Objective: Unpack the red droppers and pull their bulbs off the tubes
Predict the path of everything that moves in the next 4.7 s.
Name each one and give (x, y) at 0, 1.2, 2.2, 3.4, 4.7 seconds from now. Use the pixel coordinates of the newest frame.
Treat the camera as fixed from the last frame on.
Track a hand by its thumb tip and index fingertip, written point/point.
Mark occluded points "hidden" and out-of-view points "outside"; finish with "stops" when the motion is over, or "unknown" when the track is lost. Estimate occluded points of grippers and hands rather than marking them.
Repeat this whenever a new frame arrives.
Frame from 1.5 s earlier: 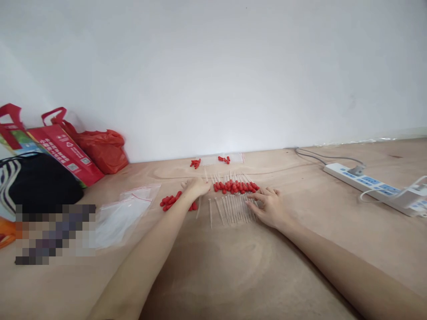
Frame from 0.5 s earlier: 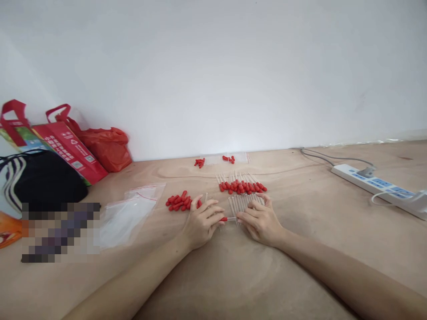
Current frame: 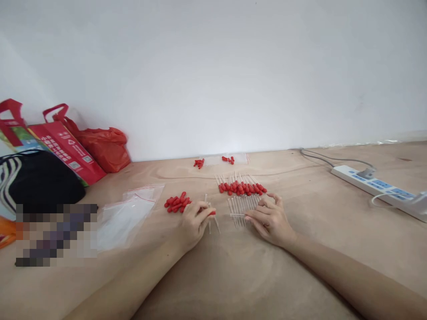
red dropper bulb: hidden hidden (235, 186) (224, 222) (183, 194)
clear glass dropper tube: hidden hidden hidden (238, 221) (246, 197)
left hand: (210, 213)/(215, 210) (221, 231)/(212, 221) (237, 190)/(236, 188) (221, 227)/(225, 221) (181, 197)/(186, 190)
right hand: (248, 217)/(245, 217) (242, 203)/(241, 201) (255, 206)/(262, 211) (243, 222)/(239, 219) (253, 202)/(246, 201)

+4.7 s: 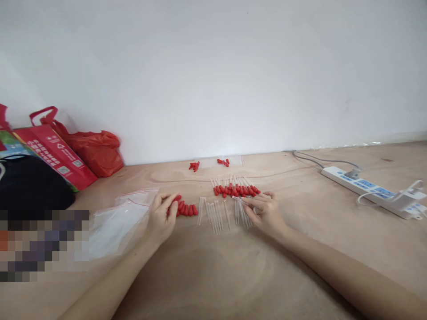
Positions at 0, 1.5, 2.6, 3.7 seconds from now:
red dropper bulb: hidden (233, 188) (221, 228) (214, 224)
clear glass dropper tube: hidden hidden (231, 227) (248, 208)
left hand: (176, 202)/(180, 194) (237, 191)/(234, 187) (222, 230)/(224, 228) (211, 224)/(217, 224)
right hand: (246, 204)/(240, 204) (254, 199)/(254, 203) (236, 228)/(232, 226) (255, 210)/(248, 209)

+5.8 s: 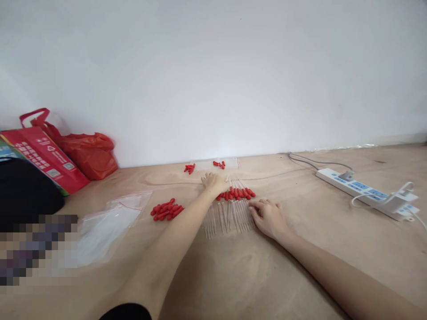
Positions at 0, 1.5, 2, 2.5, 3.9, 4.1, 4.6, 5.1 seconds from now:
red dropper bulb: hidden (213, 238) (189, 207) (165, 206) hidden hidden hidden hidden
clear glass dropper tube: hidden (224, 236) (241, 205) hidden hidden hidden hidden hidden
red dropper bulb: hidden hidden hidden hidden (207, 190) (203, 209) (212, 228) (212, 232)
clear glass dropper tube: hidden hidden hidden hidden hidden (220, 203) (224, 228) (222, 231)
left hand: (229, 182)/(223, 180) (210, 235)/(210, 240) (184, 211)/(190, 205) (173, 202)/(169, 198) (207, 193)/(204, 197) (201, 212)/(201, 213) (206, 231)/(208, 231) (214, 233)/(215, 233)
right hand: (253, 207)/(248, 208) (231, 237)/(229, 237) (243, 210)/(239, 209) (226, 221)/(227, 217) (244, 211)/(242, 210) (240, 217)/(236, 201) (227, 230)/(221, 225) (226, 232)/(221, 229)

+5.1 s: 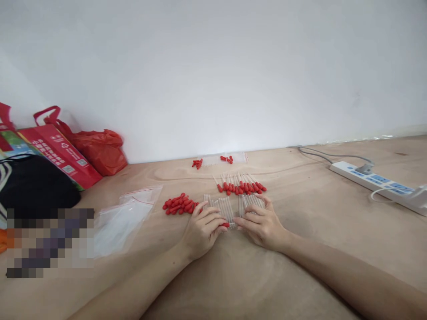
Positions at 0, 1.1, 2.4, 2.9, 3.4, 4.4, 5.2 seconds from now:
red dropper bulb: (225, 225) (219, 225) (171, 200) hidden hidden hidden hidden
clear glass dropper tube: (235, 224) (242, 223) (235, 212) hidden hidden hidden hidden
red dropper bulb: hidden hidden hidden (220, 188) (221, 186) (215, 216) (226, 225)
clear glass dropper tube: hidden hidden hidden (216, 180) (220, 188) (232, 209) (237, 225)
left hand: (227, 226)/(227, 226) (219, 224)/(219, 230) (181, 195)/(178, 196) (200, 189)/(198, 191) (223, 186)/(221, 188) (217, 218)/(217, 218) (228, 229)/(228, 223)
right hand: (239, 225)/(233, 221) (251, 222)/(245, 220) (228, 224)/(232, 212) (255, 200)/(254, 201) (264, 199)/(262, 198) (256, 207)/(252, 193) (241, 225)/(237, 224)

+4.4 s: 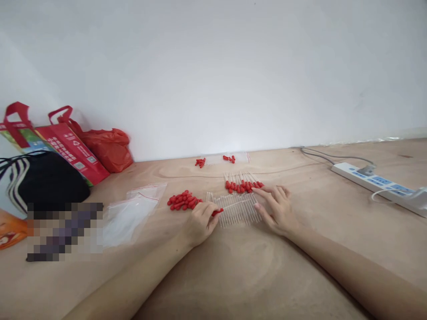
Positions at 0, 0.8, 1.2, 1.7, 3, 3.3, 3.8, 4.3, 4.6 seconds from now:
red dropper bulb: (218, 212) (228, 220) (228, 223) (207, 200) hidden hidden hidden hidden hidden
clear glass dropper tube: (234, 205) (238, 220) (240, 223) (261, 202) hidden hidden hidden hidden hidden
red dropper bulb: hidden hidden hidden hidden hidden hidden (223, 178) (222, 217) (225, 222)
clear glass dropper tube: hidden hidden hidden hidden hidden hidden hidden (237, 212) (238, 220)
left hand: (219, 214)/(220, 213) (230, 224)/(230, 219) (227, 224)/(227, 224) (204, 202)/(208, 199) (166, 184)/(170, 186) (217, 185)/(212, 187) (226, 181)/(222, 188) (223, 218)/(216, 219) (227, 224)/(221, 224)
right hand: (257, 204)/(254, 191) (243, 221)/(238, 220) (243, 221)/(244, 223) (265, 201)/(262, 203) (262, 196)/(263, 205) (263, 195)/(264, 205) (264, 195)/(262, 200) (244, 219)/(238, 205) (240, 219)/(234, 216)

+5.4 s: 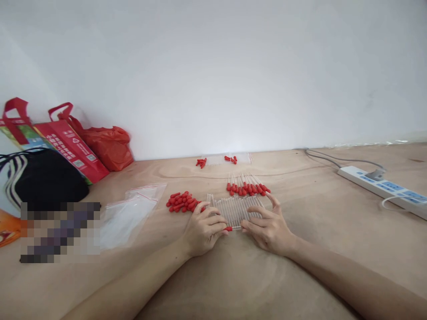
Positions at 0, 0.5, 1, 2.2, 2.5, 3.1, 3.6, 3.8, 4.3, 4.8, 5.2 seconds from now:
red dropper bulb: (228, 228) (197, 193) hidden hidden hidden hidden hidden hidden hidden hidden hidden
clear glass dropper tube: (238, 228) (263, 200) hidden hidden hidden hidden hidden hidden hidden hidden hidden
red dropper bulb: hidden hidden hidden (222, 220) (229, 221) (229, 225) (229, 228) (216, 217) (187, 192) hidden hidden
clear glass dropper tube: hidden hidden hidden (238, 217) (240, 220) (240, 226) (241, 227) (254, 211) (266, 206) hidden hidden
left hand: (228, 230)/(229, 231) (198, 197)/(201, 190) (208, 189)/(201, 191) (221, 220)/(217, 224) (227, 222)/(224, 225) (230, 226)/(229, 227) (229, 226)/(228, 229) (218, 217)/(219, 220) (194, 191)/(191, 186) (209, 183)/(207, 184) (240, 187)/(230, 192)
right hand: (246, 226)/(241, 228) (268, 204)/(260, 201) (269, 206)/(263, 204) (249, 222)/(246, 205) (244, 222)/(240, 217) (246, 225)/(245, 226) (248, 226)/(245, 226) (260, 213)/(257, 214) (269, 200)/(268, 200) (267, 200)/(264, 202) (272, 195)/(271, 203)

